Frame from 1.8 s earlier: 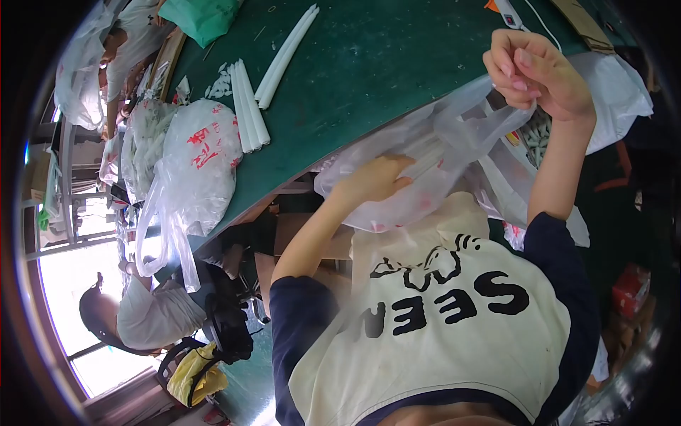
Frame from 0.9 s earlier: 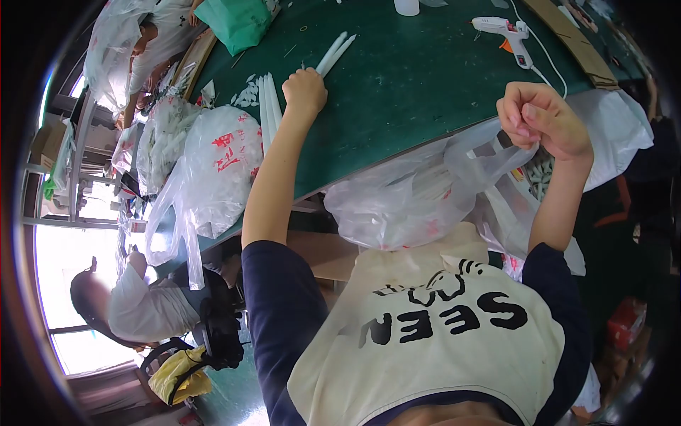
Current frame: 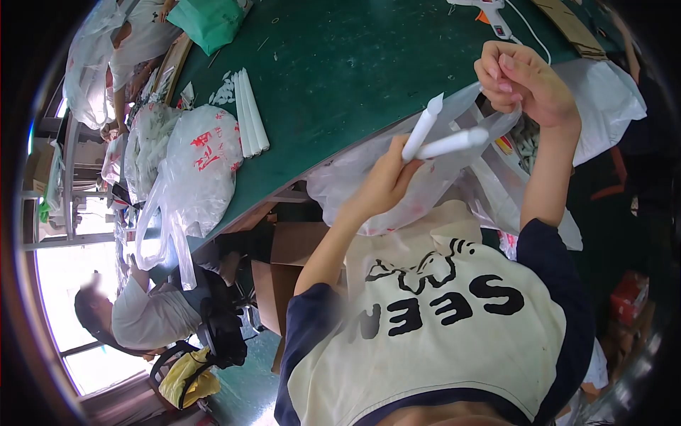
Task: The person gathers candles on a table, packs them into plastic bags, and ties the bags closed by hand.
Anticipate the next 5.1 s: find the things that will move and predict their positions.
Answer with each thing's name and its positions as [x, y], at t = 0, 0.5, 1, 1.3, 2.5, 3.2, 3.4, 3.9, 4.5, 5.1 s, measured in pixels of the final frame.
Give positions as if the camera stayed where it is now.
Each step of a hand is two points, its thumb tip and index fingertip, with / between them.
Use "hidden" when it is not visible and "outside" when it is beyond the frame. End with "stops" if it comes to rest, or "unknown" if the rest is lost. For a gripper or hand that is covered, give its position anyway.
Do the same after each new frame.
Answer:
pair of long white candles: [428, 141] [400, 160] [407, 165] [408, 160] hidden hidden hidden hidden hidden hidden
translucent plastic bag with red print: [399, 190] [398, 177] [397, 180] [395, 180] [366, 181] [388, 180] [400, 177] [397, 194] [390, 187] [399, 187]
left hand: [418, 161]/[418, 142] [371, 180]/[372, 164] [386, 180]/[388, 168] [396, 180]/[394, 164] [222, 160]/[227, 155] [326, 176]/[350, 164] [356, 174]/[386, 155] [375, 143]/[385, 131] [360, 155]/[360, 143] [387, 149]/[394, 137]
right hand: [500, 57]/[505, 84] [501, 57]/[506, 83] [499, 51]/[500, 76] [493, 55]/[496, 78] [501, 76]/[506, 85] [450, 95]/[448, 84] [437, 133]/[417, 79] [377, 196]/[358, 160] [382, 131]/[387, 166] [426, 161]/[413, 159]

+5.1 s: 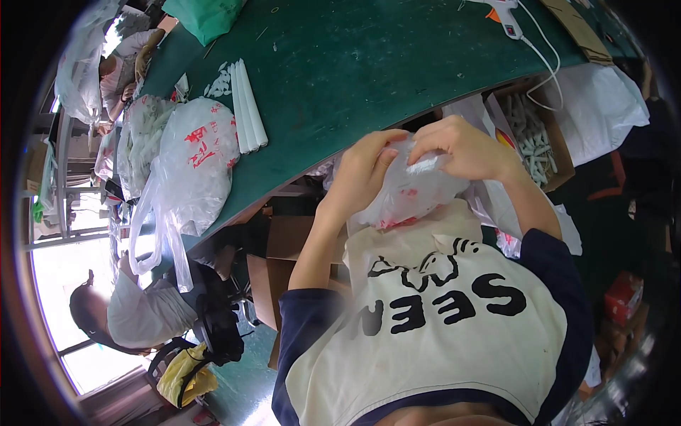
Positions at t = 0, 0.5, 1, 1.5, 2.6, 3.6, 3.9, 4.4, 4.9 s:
translucent plastic bag with red print: [406, 190] [394, 193] [395, 191] [394, 183] [400, 178] [406, 179] [407, 179] [410, 185] [451, 192]
left hand: [395, 149]/[402, 137] [385, 156]/[394, 155] [340, 155]/[343, 156] [312, 132]/[316, 136] [316, 139]/[322, 143] [419, 168]/[411, 157] [413, 173]/[406, 166] [441, 158]/[417, 170] [467, 220]/[442, 172]
right hand: [434, 163]/[421, 161] [414, 183]/[405, 174] [448, 190]/[435, 191] [457, 201]/[448, 202] [462, 194]/[457, 192] [431, 161]/[444, 149] [433, 172]/[428, 142] [391, 190]/[382, 164] [390, 176]/[394, 175]

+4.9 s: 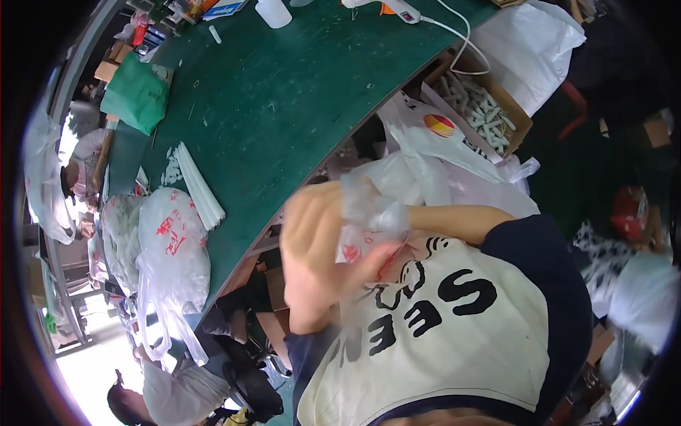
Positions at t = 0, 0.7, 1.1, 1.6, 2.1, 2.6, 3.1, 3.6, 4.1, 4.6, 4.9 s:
translucent plastic bag with red print: [385, 208] [348, 246] [364, 253] [504, 196] [616, 189] [597, 212] [557, 196] [523, 182] [517, 176] [513, 182] [520, 182]
white woven sack with red and yellow logo: [447, 149] [447, 149] [447, 149] [447, 149] [447, 149] [471, 153] [438, 165] [434, 165] [435, 164] [431, 166] [428, 167]
left hand: [390, 237]/[351, 202] [279, 272]/[278, 238] [297, 281]/[302, 248] [330, 253]/[296, 194] [372, 198]/[380, 187] [471, 196]/[486, 179] [421, 205]/[420, 201] [417, 206]/[414, 201] stops
right hand: [332, 210]/[337, 207] [355, 158]/[366, 211] [333, 251]/[363, 285] unknown

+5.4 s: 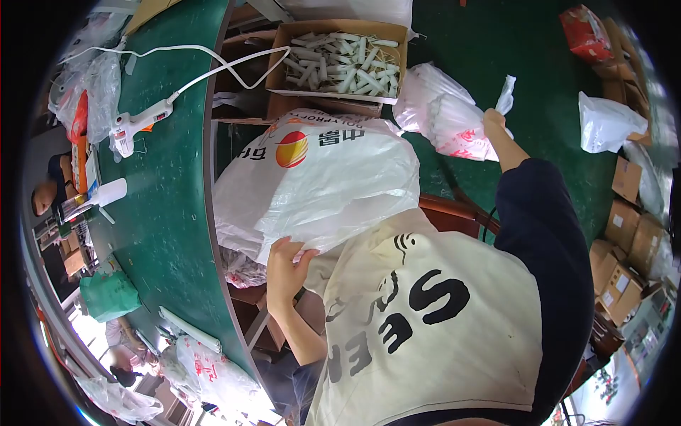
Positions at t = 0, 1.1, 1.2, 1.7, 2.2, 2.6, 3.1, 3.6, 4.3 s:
translucent plastic bag with red print: [464, 128] [490, 70] [486, 69] [466, 53] [441, 59] [442, 59] [428, 54] [431, 51] [428, 59]
white woven sack with red and yellow logo: [317, 183] [334, 170] stops
left hand: [314, 252]/[305, 248] [229, 211]/[199, 200] [221, 209]/[192, 197] [208, 217]/[191, 198] [207, 219]/[189, 203] [207, 217]/[189, 201] [207, 221]/[187, 207] [208, 213]/[190, 198] [207, 218]/[189, 202]
right hand: [486, 116]/[485, 119] [524, 52]/[524, 64] [523, 49]/[521, 62] [504, 33]/[495, 42] [458, 58]/[464, 64] [463, 50]/[461, 54] [449, 45]/[448, 48] [448, 62]/[450, 52] [420, 56]/[421, 60]

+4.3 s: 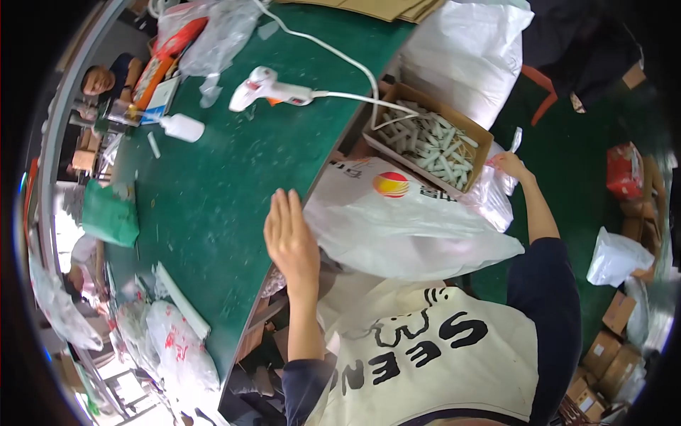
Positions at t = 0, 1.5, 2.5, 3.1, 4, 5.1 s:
white woven sack with red and yellow logo: [399, 224] [375, 240] [378, 231] [361, 221] stops
left hand: [296, 217]/[291, 193] [354, 269]/[358, 260] [355, 265]/[360, 253] [312, 267]/[312, 254] [292, 252]/[272, 245] [289, 247]/[276, 249]
right hand: [494, 165]/[493, 168] [356, 182]/[354, 178] [372, 157]/[368, 153] [353, 140]/[349, 129] [335, 128]/[335, 121] [371, 137]/[372, 135]

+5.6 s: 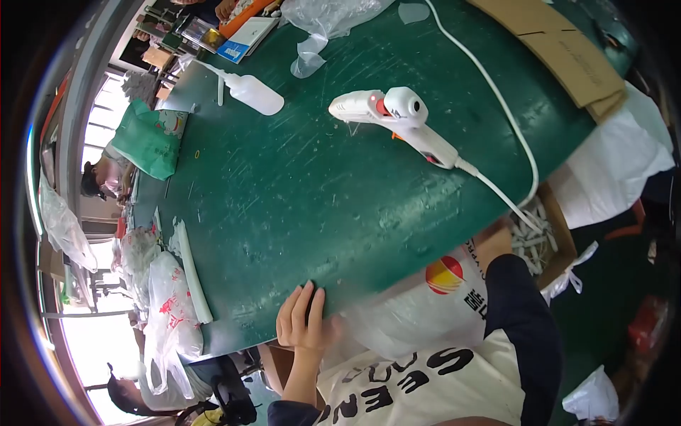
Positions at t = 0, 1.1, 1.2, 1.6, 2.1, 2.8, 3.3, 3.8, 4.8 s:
white woven sack with red and yellow logo: [420, 307] [420, 307] [429, 347] [419, 328] [431, 321] [443, 304] stops
clear plastic bag with red print: hidden [385, 338] [390, 325] [406, 333] [434, 316] [444, 298] [448, 294] [449, 291] [388, 319]
left hand: [333, 311]/[316, 289] [362, 369]/[361, 348] [361, 362]/[360, 347] [359, 352]/[359, 345] [343, 320]/[345, 319] [439, 241]/[430, 235] [416, 146]/[412, 131] [414, 143]/[414, 143] [354, 321]/[371, 313]
right hand: [480, 170]/[476, 168] [399, 303]/[393, 301] [402, 301]/[394, 296] [406, 322]/[415, 303] [427, 343]/[439, 341] [438, 313]/[446, 310] [435, 307]/[454, 297] [440, 308]/[454, 297] [408, 336]/[425, 298]

